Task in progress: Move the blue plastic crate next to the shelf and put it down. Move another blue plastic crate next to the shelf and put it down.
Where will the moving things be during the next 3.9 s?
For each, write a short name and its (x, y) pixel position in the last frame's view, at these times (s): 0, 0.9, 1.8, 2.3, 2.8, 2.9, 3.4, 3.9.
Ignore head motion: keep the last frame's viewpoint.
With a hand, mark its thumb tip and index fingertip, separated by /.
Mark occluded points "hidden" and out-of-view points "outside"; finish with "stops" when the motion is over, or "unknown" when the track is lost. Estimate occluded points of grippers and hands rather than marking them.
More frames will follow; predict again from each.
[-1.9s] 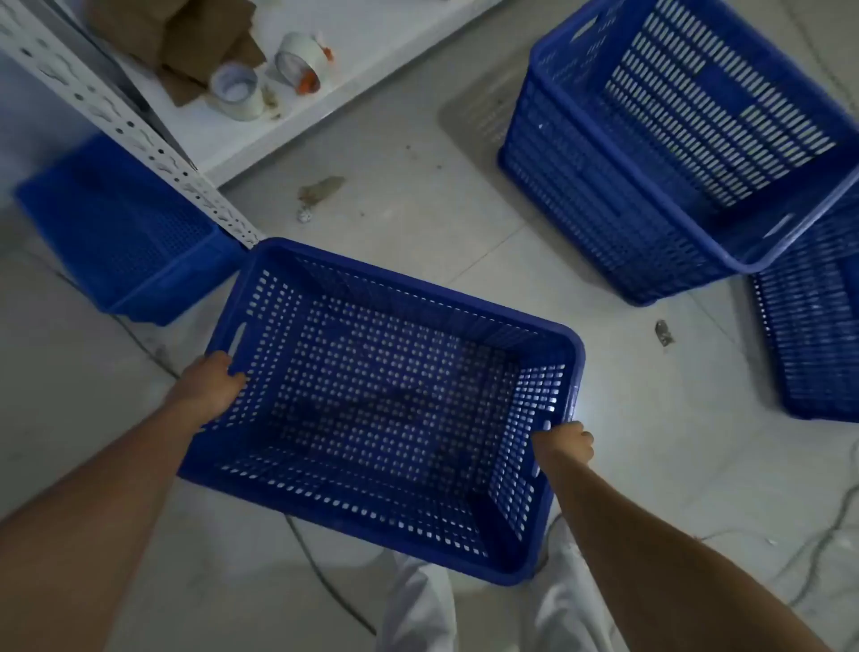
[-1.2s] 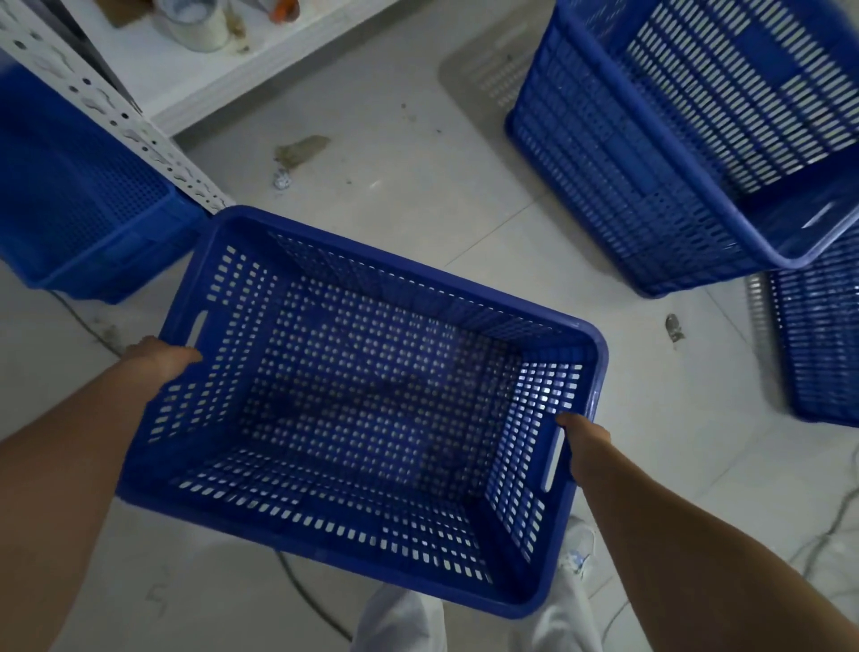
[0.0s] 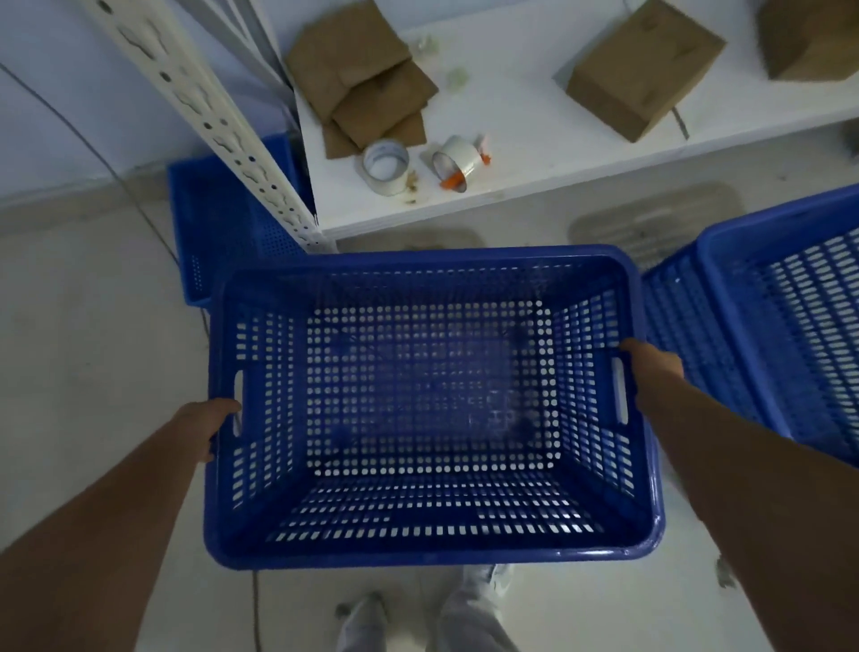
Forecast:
blue perforated plastic crate: (432, 403) (392, 385) (363, 350) stops
blue perforated plastic crate: (772, 329) (772, 329) (772, 329) (772, 329) (772, 329) (772, 329) (772, 329) (772, 365)
left hand: (241, 405)/(229, 416) (186, 392)/(178, 410) (197, 377)/(193, 390) (352, 306)/(353, 318) (806, 302)/(780, 311) outside outside outside/(842, 227)
right hand: (619, 340)/(627, 354) (477, 279)/(493, 290) (429, 279)/(446, 289) (539, 289)/(533, 297) outside outside outside outside

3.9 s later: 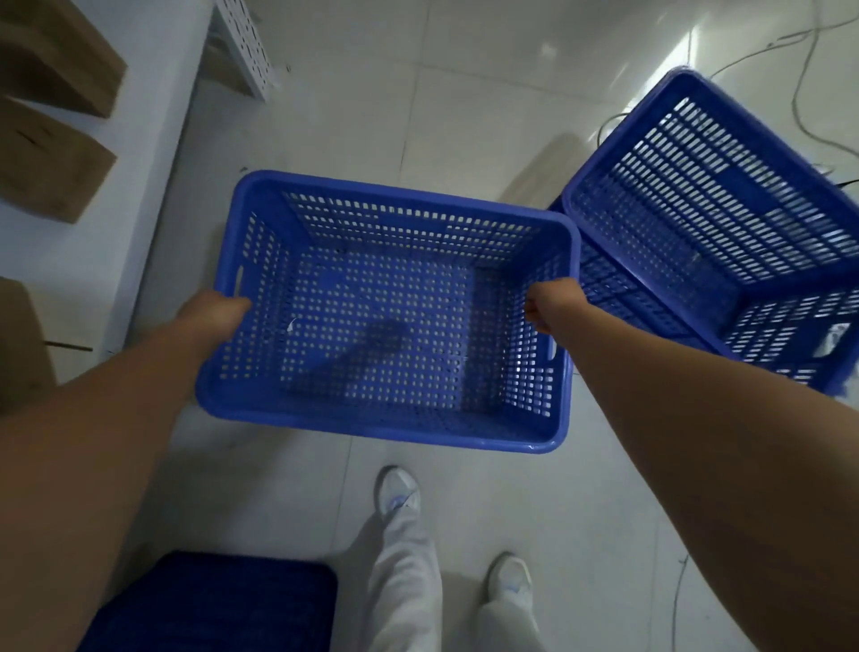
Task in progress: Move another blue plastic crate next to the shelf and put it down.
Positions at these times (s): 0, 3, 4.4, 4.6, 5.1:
blue perforated plastic crate: (392, 316) outside outside outside outside

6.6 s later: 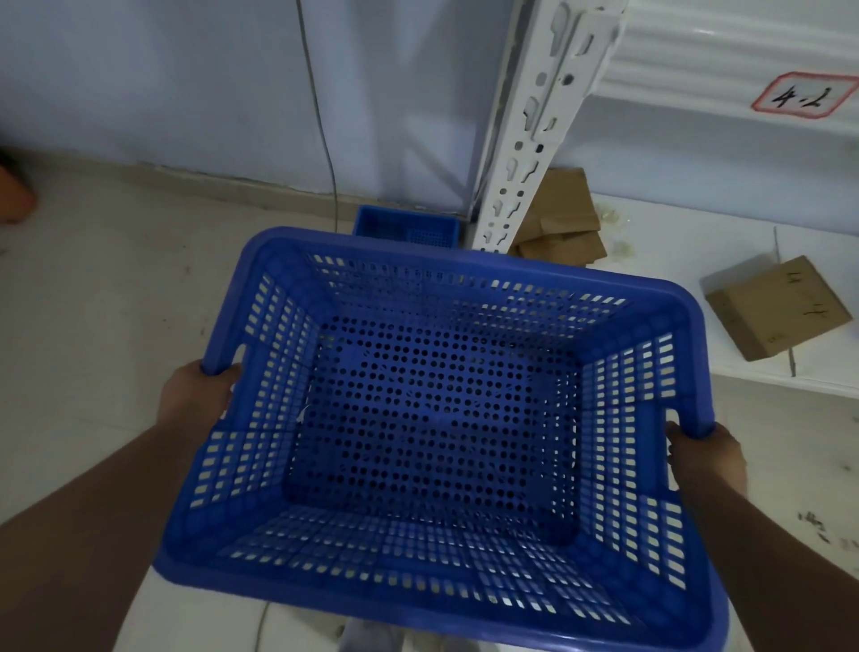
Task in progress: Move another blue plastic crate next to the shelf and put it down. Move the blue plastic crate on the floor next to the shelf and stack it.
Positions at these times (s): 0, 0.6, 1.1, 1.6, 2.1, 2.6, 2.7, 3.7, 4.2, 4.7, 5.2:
blue perforated plastic crate: (443, 433) (442, 428) (446, 431) (442, 427) (429, 354) stops
left hand: (238, 365)/(230, 385) (241, 354)/(226, 385) (234, 357)/(223, 388) (238, 374)/(219, 381) (307, 422)/(292, 424) outside unknown
right hand: (670, 427)/(678, 434) (679, 420)/(692, 441) (678, 419)/(683, 440) (678, 418)/(679, 432) (692, 450)/(723, 481) outside outside unknown

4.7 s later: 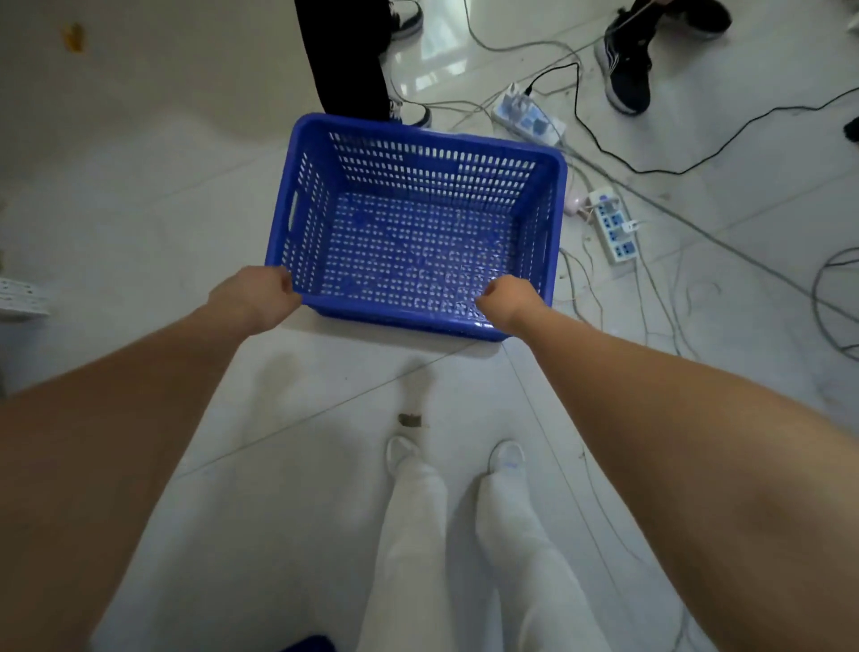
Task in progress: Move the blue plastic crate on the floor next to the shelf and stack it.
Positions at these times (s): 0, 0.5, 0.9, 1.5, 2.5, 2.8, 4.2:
blue perforated plastic crate: (419, 229) (419, 229) (415, 233) (426, 315) (341, 460) (207, 651) outside
left hand: (294, 290)/(285, 292) (346, 281)/(328, 265) (302, 276)/(258, 266) (300, 297)/(285, 310) outside outside unknown
right hand: (486, 299)/(491, 311) (504, 302)/(529, 277) (540, 301)/(561, 289) (552, 333)/(566, 338) (551, 263)/(572, 269) (379, 335)/(409, 341) unknown

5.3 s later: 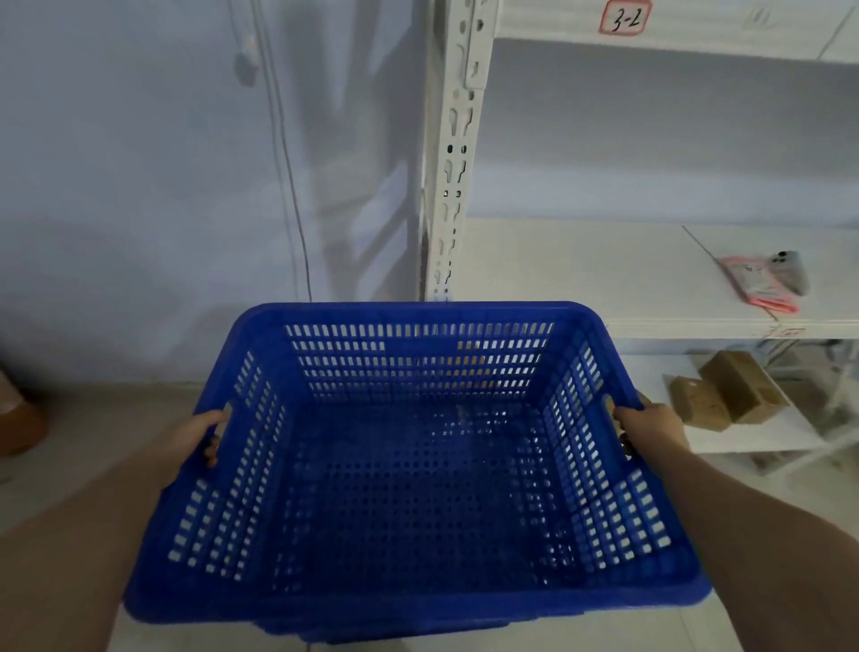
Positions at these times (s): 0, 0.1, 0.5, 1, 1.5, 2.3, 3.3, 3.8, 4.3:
blue perforated plastic crate: (416, 468) (415, 471) (420, 458) (435, 463) (428, 464) (429, 469) (430, 468) (434, 462) (452, 463)
left hand: (222, 414)/(216, 436) (222, 418)/(216, 441) (235, 413)/(232, 432) (250, 414)/(242, 434) (250, 426)/(243, 442) (250, 413)/(240, 433) (262, 408)/(241, 410) (255, 416)/(244, 416) (261, 460)/(246, 481)
right hand: (617, 414)/(618, 426) (611, 414)/(614, 431) (603, 397)/(606, 422) (609, 403)/(618, 420) (604, 401)/(614, 416) (598, 399)/(609, 414) (589, 392)/(616, 374) (598, 398)/(615, 387) (618, 420)/(625, 406)

